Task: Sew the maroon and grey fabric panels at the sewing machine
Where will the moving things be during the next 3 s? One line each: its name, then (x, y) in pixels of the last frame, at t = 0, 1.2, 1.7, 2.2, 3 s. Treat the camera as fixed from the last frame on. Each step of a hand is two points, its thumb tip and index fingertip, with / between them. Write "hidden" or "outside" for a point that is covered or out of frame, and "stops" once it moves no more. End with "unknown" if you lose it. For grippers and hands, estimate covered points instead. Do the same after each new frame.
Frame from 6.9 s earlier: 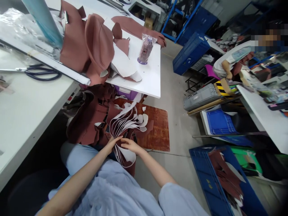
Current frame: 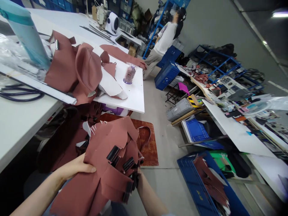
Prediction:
clipped stack of maroon and grey panels: (106, 168) (71, 171) (72, 149) (72, 137) (79, 140)
left hand: (94, 168)/(102, 152) (73, 164)/(81, 156) unknown

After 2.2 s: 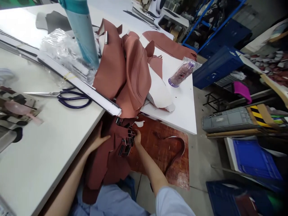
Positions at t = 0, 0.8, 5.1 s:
narrow maroon fabric strip: (182, 148) (180, 155) outside
left hand: (113, 136)/(107, 121) (117, 164)/(112, 147) outside
right hand: (133, 131)/(133, 128) (169, 164)/(176, 160) outside

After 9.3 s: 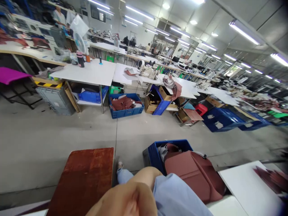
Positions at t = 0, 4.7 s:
tied bundle of maroon and grey panels: (172, 86) (185, 108)

